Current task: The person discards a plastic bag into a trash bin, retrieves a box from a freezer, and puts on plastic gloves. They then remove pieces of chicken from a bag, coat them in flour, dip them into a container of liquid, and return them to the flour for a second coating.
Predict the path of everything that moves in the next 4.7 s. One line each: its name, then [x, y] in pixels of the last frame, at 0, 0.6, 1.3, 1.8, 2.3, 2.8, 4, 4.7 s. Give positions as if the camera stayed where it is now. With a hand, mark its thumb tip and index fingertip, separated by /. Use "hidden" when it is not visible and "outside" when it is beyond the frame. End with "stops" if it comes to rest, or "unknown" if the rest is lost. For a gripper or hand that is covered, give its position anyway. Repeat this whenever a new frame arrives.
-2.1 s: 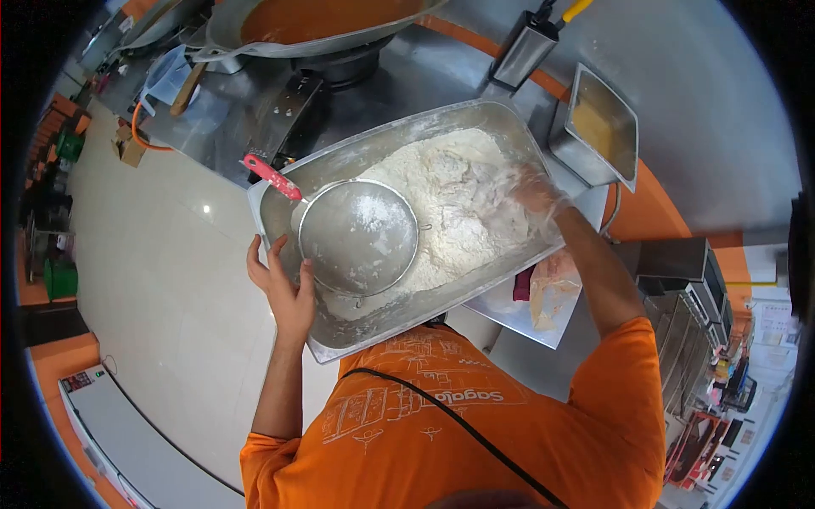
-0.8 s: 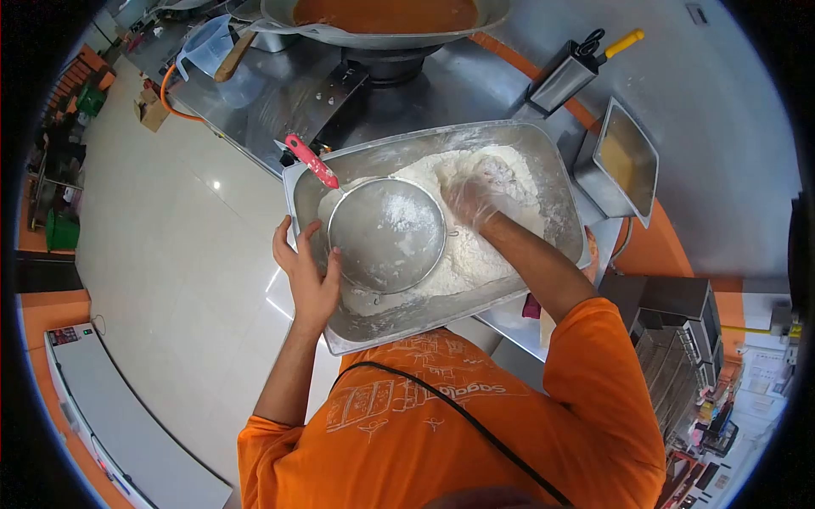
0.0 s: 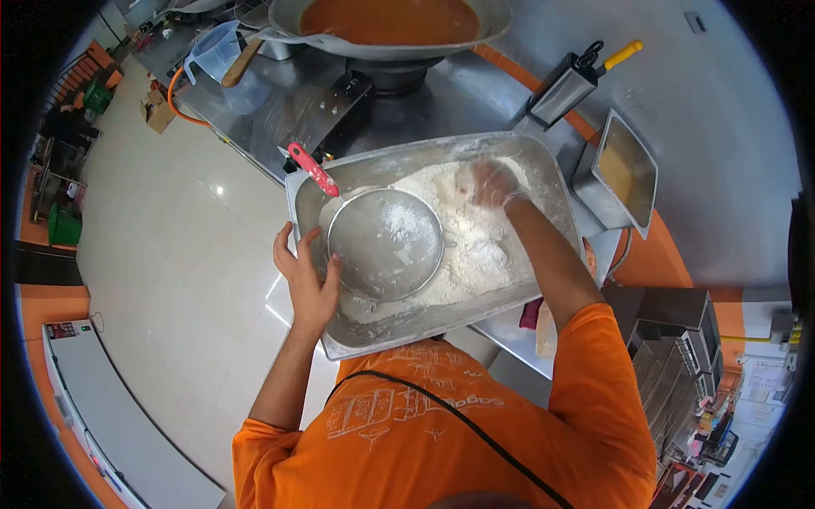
raw chicken piece: [484, 182] [484, 182] [484, 187] [496, 192] [496, 192] [497, 180] [506, 183] [509, 178]
right hand: [473, 187]/[484, 169] [465, 187]/[468, 163] [471, 201]/[467, 188] [433, 209]/[432, 198] [415, 210]/[410, 209] [484, 194]/[481, 173] [520, 197]/[521, 177] [524, 196]/[538, 171]

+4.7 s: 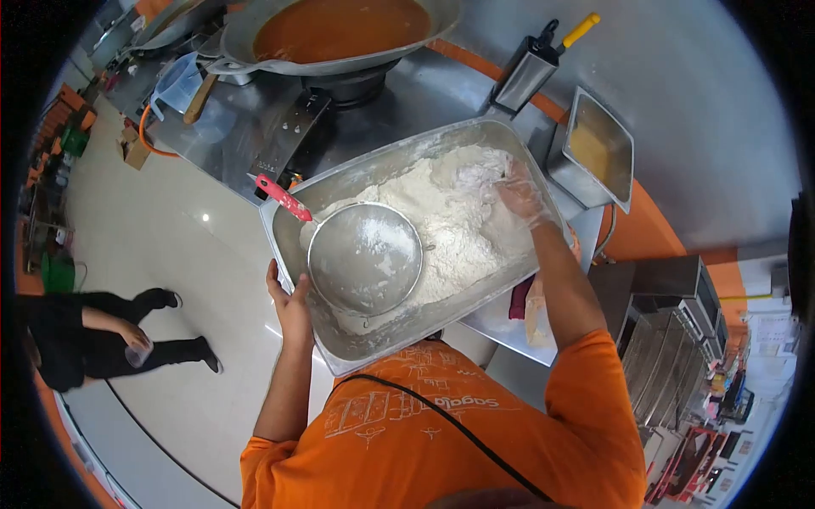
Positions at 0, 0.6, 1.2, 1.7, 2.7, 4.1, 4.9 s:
raw chicken piece: [481, 172] [533, 189] [589, 183] [585, 184] [589, 182] [592, 189] [598, 192]
right hand: [497, 188]/[508, 162] [536, 195]/[536, 183] [597, 172]/[601, 170] [589, 176]/[595, 176] [595, 180]/[597, 180] [584, 183]/[591, 183] [592, 189]/[596, 182]

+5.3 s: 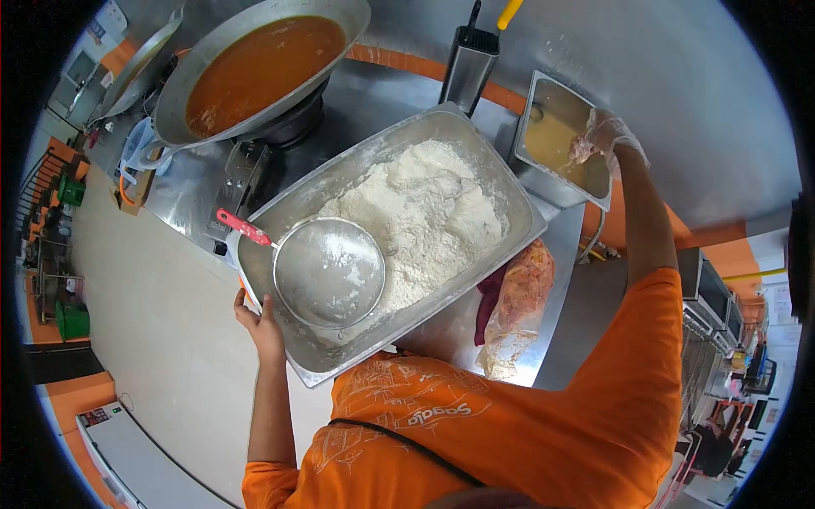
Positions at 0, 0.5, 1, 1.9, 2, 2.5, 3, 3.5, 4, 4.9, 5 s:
raw chicken piece: [582, 149] [588, 123] [582, 125] [576, 130] [562, 130] [391, 180] stops
raw chicken piece: hidden hidden hidden hidden hidden hidden [459, 196] [463, 178] [475, 218] [486, 178] [488, 174]
left hand: [266, 296]/[245, 291] [264, 296]/[242, 285] [262, 290]/[242, 281] stops
right hand: [584, 141]/[592, 123] [593, 110]/[600, 101] [591, 110]/[596, 98] [587, 109]/[593, 107] [560, 115]/[569, 108] [424, 158]/[428, 147] [443, 200]/[450, 180] [460, 179]/[461, 155] [471, 220]/[482, 206] [496, 188]/[493, 172] [507, 185]/[502, 170]

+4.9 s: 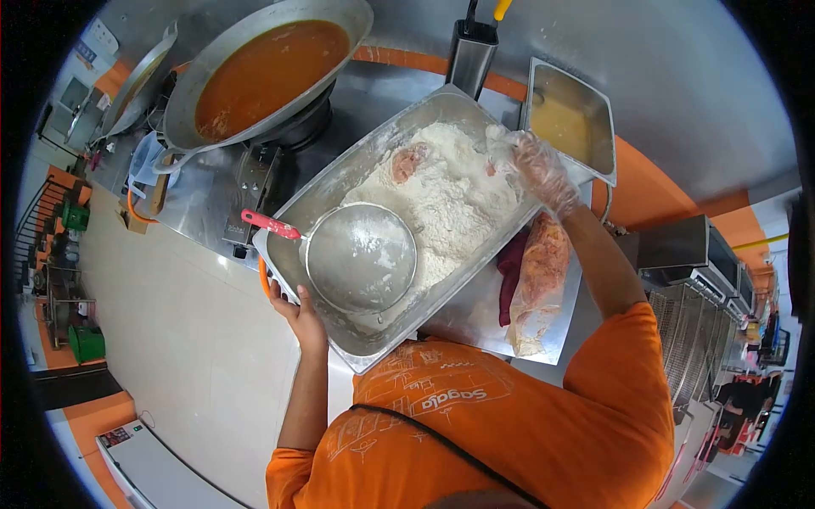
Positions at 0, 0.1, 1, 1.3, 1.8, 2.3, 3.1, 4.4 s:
raw chicken piece: [502, 153] [504, 149] [479, 149] [488, 137] [539, 127] [493, 179] [489, 183] [485, 144]
right hand: [512, 162]/[508, 147] [523, 159]/[516, 144] [478, 147]/[467, 138] [495, 145]/[492, 129] [552, 123]/[538, 111] [508, 179]/[508, 166] [492, 173]/[492, 164] [463, 138]/[457, 130]

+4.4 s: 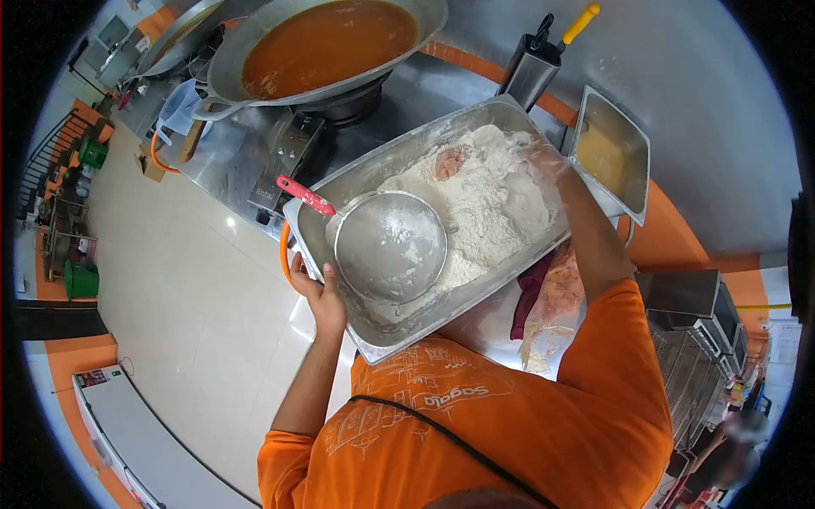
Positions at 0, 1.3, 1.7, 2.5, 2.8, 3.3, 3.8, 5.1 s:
raw chicken piece: [532, 159] [554, 165] [563, 168] [598, 159] [601, 173] [600, 173] [590, 158] [596, 172]
right hand: [514, 149]/[507, 140] [567, 158]/[566, 143] [568, 164]/[566, 154] [614, 160]/[613, 153] [606, 172]/[610, 166] [603, 167]/[608, 164] [603, 155]/[602, 149] [608, 161]/[610, 160]

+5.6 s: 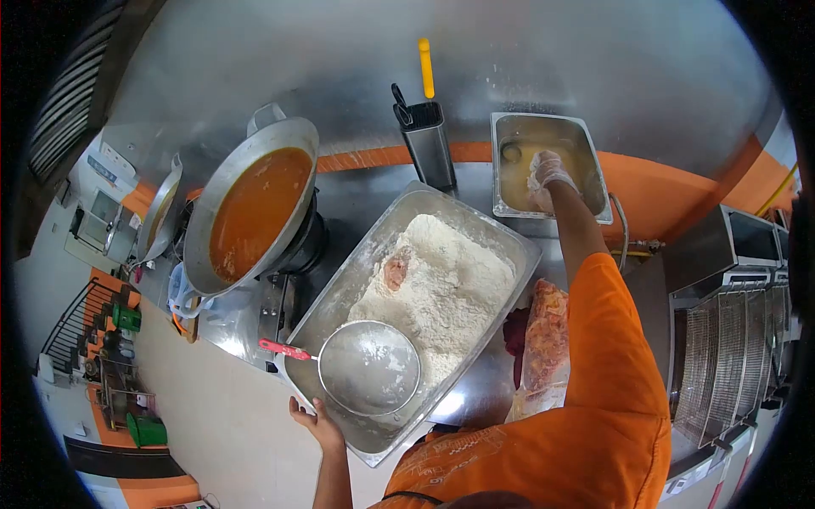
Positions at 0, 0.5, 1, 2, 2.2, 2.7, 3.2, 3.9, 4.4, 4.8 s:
raw chicken piece: [537, 193] [530, 185] [539, 188] [530, 171] [541, 173] [546, 168] [549, 159] [542, 158] [532, 170] [540, 166]
left hand: [315, 399]/[293, 398] [316, 401]/[292, 399] [317, 400]/[297, 394] [299, 415]/[299, 397] [324, 428]/[321, 419] [372, 464]/[373, 462] [378, 458]/[379, 453] [380, 465]/[380, 462] stops
right hand: [536, 165]/[537, 161] [521, 172]/[520, 165] [539, 149]/[535, 142] [553, 124]/[548, 120] [542, 134]/[541, 127] [553, 122]/[551, 117] [560, 113]/[556, 106] [551, 112]/[546, 104] [541, 118]/[541, 113] [550, 113]/[548, 107]

